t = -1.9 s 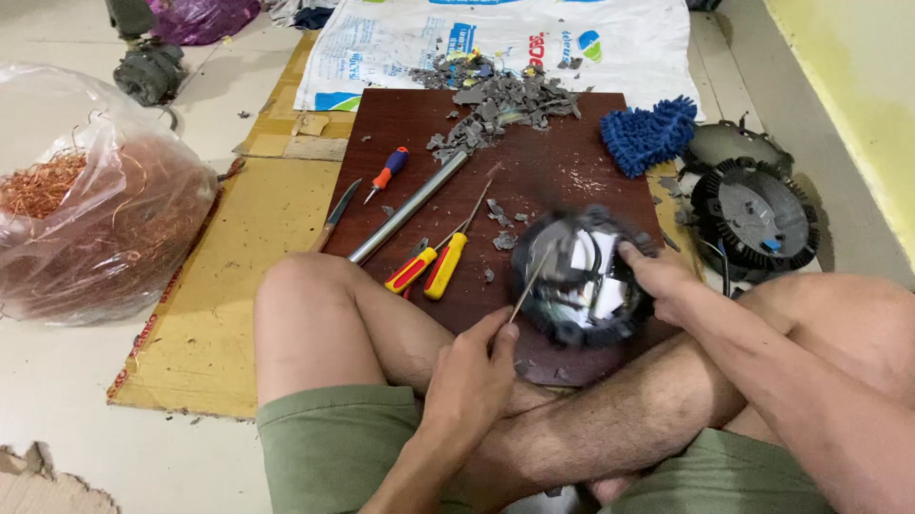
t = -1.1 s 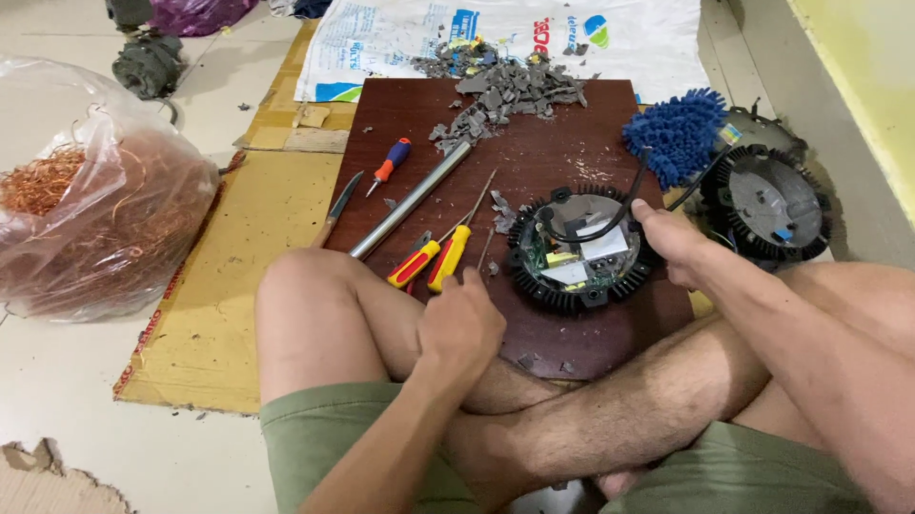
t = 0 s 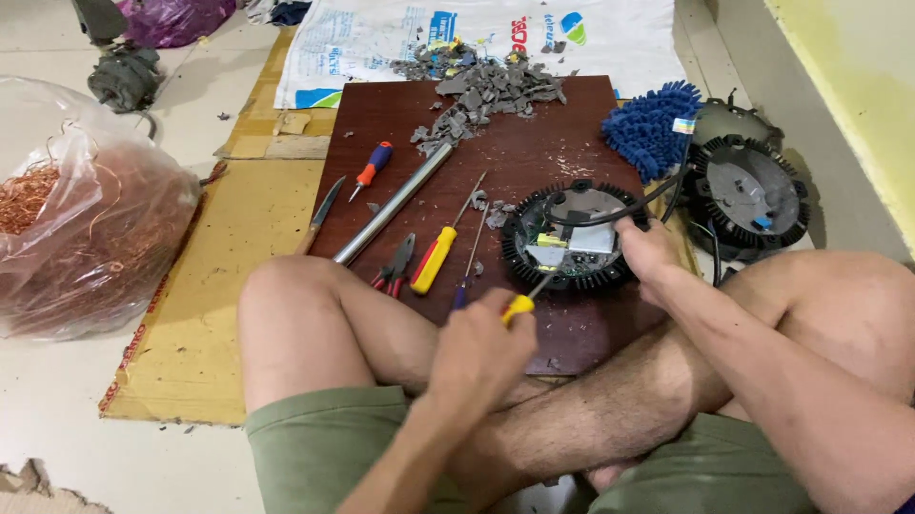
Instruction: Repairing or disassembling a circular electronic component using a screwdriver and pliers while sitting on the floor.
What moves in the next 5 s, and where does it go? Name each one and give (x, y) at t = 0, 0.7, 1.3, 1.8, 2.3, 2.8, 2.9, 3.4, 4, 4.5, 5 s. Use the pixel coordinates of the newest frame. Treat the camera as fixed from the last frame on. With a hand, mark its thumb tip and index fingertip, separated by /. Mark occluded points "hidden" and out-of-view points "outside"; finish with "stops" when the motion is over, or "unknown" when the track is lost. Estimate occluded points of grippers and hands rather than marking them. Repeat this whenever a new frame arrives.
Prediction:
yellow and red screwdriver: (522, 303) (550, 305) (545, 309) (554, 313) (549, 324) (482, 279) (442, 273) stops
orange and blue screwdriver handle: (375, 163) (375, 163) (375, 163) (375, 163) (375, 163) (375, 163) (375, 163) (375, 163) (360, 269) (450, 276) (565, 285)
removable metal screwdriver shaft: (355, 193) (355, 193) (355, 193) (355, 193) (355, 193) (355, 193) (355, 193) (355, 193) (386, 268) hidden hidden
left hand: (521, 320)/(515, 304) (547, 320)/(543, 300) (543, 322)/(540, 309) (552, 333)/(544, 324) (545, 348)/(538, 333) (477, 266)/(468, 273) (425, 233)/(406, 241) (365, 210)/(353, 208) (351, 231)/(343, 218) (362, 258)/(349, 261) (563, 286)/(546, 297)
right hand: (614, 212)/(629, 229) (615, 214)/(634, 228) (619, 215)/(627, 222) (620, 218)/(636, 226) (617, 215)/(632, 224) (639, 205)/(641, 228) (643, 204)/(640, 227) (651, 199)/(661, 217) (520, 281)/(516, 267) (653, 204)/(663, 205) (616, 210)/(635, 243)

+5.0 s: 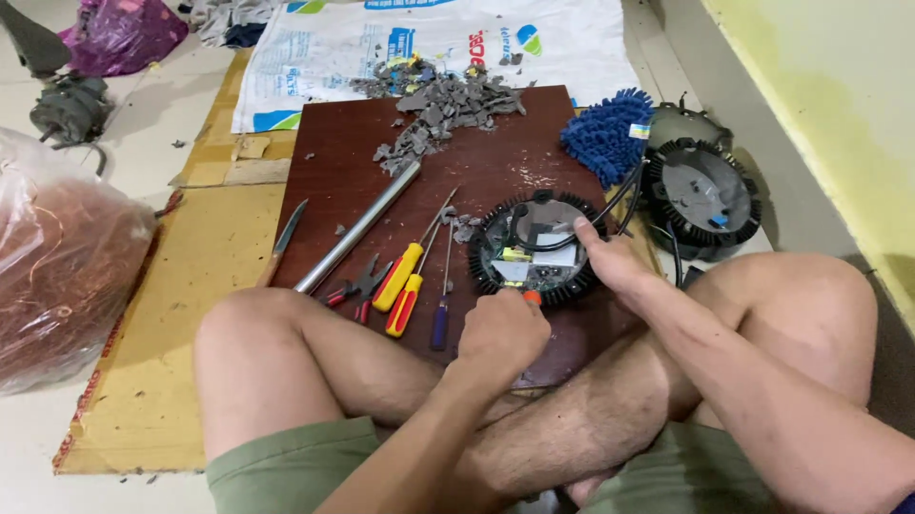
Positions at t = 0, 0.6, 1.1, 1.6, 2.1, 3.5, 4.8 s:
left hand: (527, 301)/(512, 311) (522, 296)/(516, 307) (534, 305)/(524, 304) (523, 290)/(536, 299) (554, 318)/(539, 307) (545, 300)/(551, 309) (562, 298)/(561, 313)
right hand: (574, 221)/(597, 251) (576, 217)/(602, 242) (562, 226)/(592, 245) (578, 227)/(601, 249) (559, 269)/(555, 288) (552, 280)/(552, 287) (555, 280)/(563, 302)

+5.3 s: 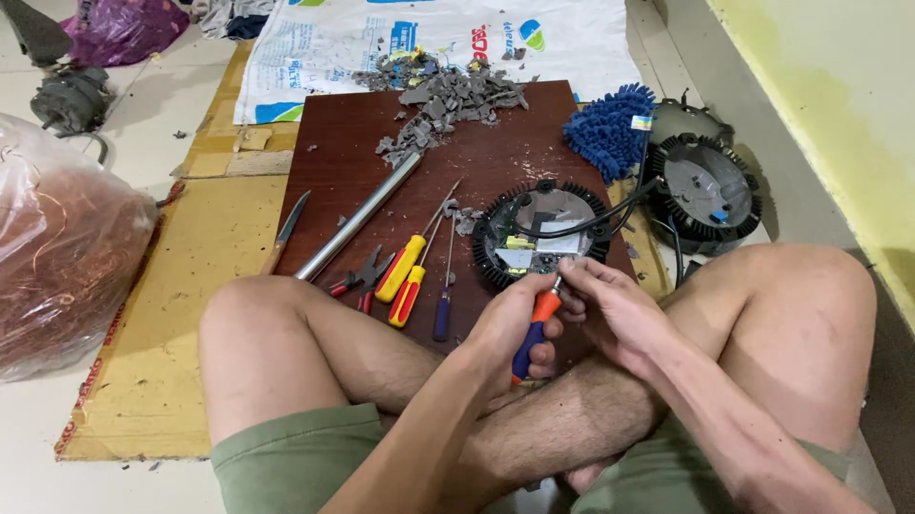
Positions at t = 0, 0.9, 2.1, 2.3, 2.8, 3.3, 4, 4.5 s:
orange and blue screwdriver handle: (535, 331) (521, 357) (520, 364) (511, 368) (488, 368) (533, 344) (532, 335) (536, 334)
red and black pliers: (366, 277) (366, 277) (366, 277) (366, 277) (366, 277) (368, 271) (370, 264) (350, 204)
removable metal screwdriver shaft: (556, 284) hidden hidden hidden (467, 281) (509, 282) (510, 277) (520, 277)
left hand: (556, 279)/(558, 301) (542, 314)/(550, 345) (529, 306)/(534, 330) (520, 303)/(530, 323) (478, 282)/(480, 291) (383, 294)/(363, 279) (351, 283)/(346, 297) (349, 242)/(334, 238)
right hand: (560, 263)/(565, 277) (536, 305)/(534, 311) (526, 293)/(531, 312) (514, 287)/(509, 303) (453, 348)/(457, 332) (511, 288)/(507, 303) (517, 278)/(502, 287) (527, 278)/(503, 290)

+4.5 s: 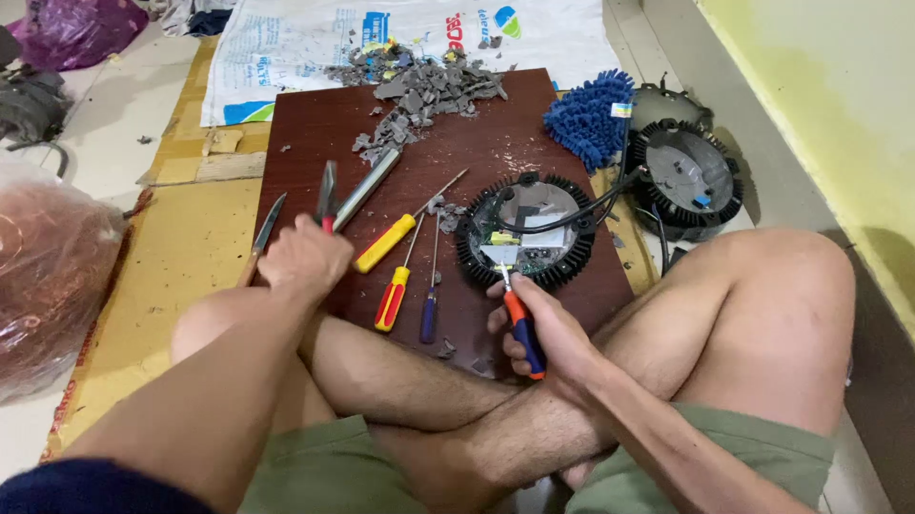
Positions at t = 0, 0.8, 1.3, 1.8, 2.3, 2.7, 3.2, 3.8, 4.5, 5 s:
orange and blue screwdriver handle: (525, 334) (532, 338) (533, 337) (550, 311) (546, 315) (543, 319) hidden hidden hidden (527, 340)
red and black pliers: (327, 207) (464, 294) (472, 295) (472, 277) (475, 287) (468, 281) (462, 288) (475, 282) (423, 268) (380, 259)
removable metal screwdriver shaft: (506, 277) (508, 281) (514, 282) (519, 264) (521, 273) (512, 269) (515, 274) (528, 272) (496, 275) (498, 276)
left hand: (329, 247)/(313, 243) (433, 325)/(443, 322) (473, 315)/(457, 325) (484, 300)/(465, 306) (480, 311)/(463, 313) (466, 302)/(452, 312) (453, 307)/(443, 305) (477, 304)/(466, 310) (429, 286)/(423, 287) (388, 279)/(361, 260)
right hand: (513, 278)/(489, 290) (512, 288)/(501, 296) (515, 289)/(500, 300) (523, 264)/(509, 279) (512, 286)/(518, 296) (508, 260)/(508, 289) (509, 281)/(502, 301) (526, 285)/(527, 297) (511, 298)/(498, 309) (512, 297)/(497, 312)

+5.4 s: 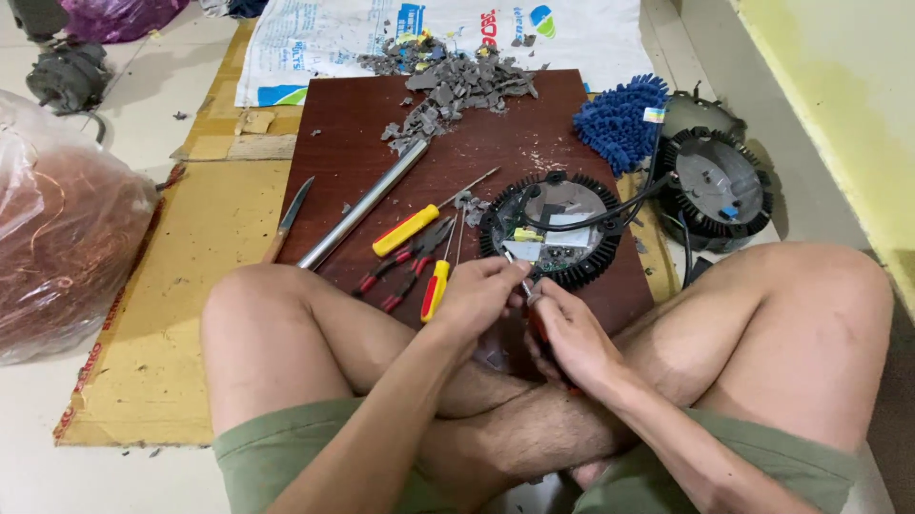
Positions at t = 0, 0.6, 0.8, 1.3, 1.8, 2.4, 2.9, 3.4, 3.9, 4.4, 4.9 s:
orange and blue screwdriver handle: (543, 340) (547, 341) (544, 354) (521, 320) (513, 332) (511, 337) hidden hidden hidden (531, 320) (534, 277)
removable metal screwdriver shaft: (518, 271) (420, 324) (473, 296) (486, 300) (487, 317) (477, 317) (465, 282) (480, 287) (495, 296) (533, 270) hidden
left hand: (527, 267)/(530, 280) (444, 270)/(456, 253) (465, 317)/(481, 321) (465, 300)/(485, 300) (469, 302)/(472, 316) (469, 310)/(493, 315) (437, 238)/(424, 245) (515, 293)/(512, 286) (490, 284)/(487, 288) (533, 327)/(521, 315) (531, 284)/(522, 293)
right hand: (530, 302)/(518, 316) (528, 285)/(515, 327) (518, 306)/(512, 308) (500, 313)/(490, 300) (489, 328)/(491, 327) (490, 336)/(483, 337) (500, 316)/(491, 327) (503, 312)/(497, 320) (504, 311)/(495, 318) (530, 276)/(529, 284) (551, 215)/(581, 240)

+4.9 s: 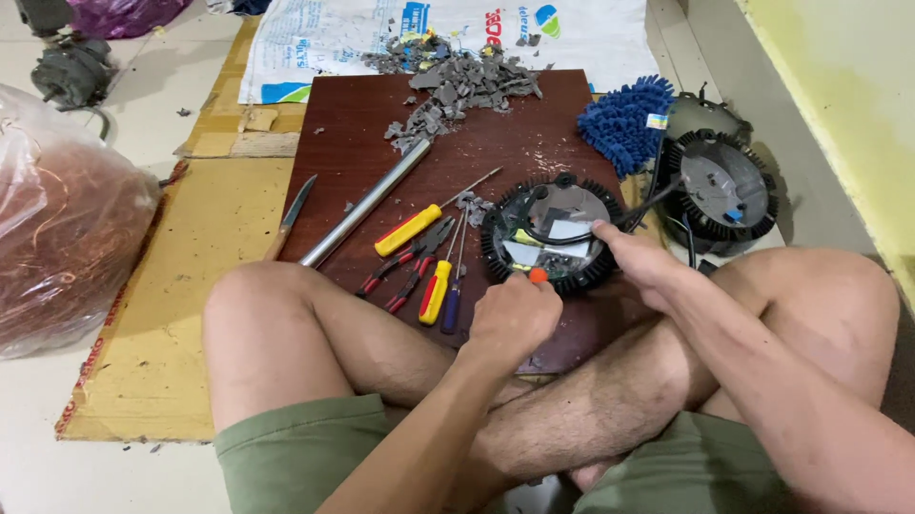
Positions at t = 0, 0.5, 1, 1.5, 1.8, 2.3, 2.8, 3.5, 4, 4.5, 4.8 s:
orange and blue screwdriver handle: (538, 278) (539, 293) (534, 301) stops
left hand: (534, 285)/(525, 294) (529, 296)/(525, 308) (524, 303)/(520, 313) (524, 306)/(523, 314) (525, 304)/(524, 309) (518, 292)/(529, 308) (521, 302)/(524, 310) (519, 302)/(523, 314) (516, 301)/(524, 314) (526, 302)/(528, 305) (527, 304)/(528, 309)
right hand: (556, 217)/(585, 242) (580, 243)/(605, 259) (573, 232)/(612, 250) (579, 239)/(611, 250) (582, 241)/(611, 252) (570, 236)/(607, 250) (575, 235)/(608, 247) (582, 243)/(611, 253) (579, 240)/(608, 249) (577, 245)/(608, 250) (579, 237)/(606, 248)

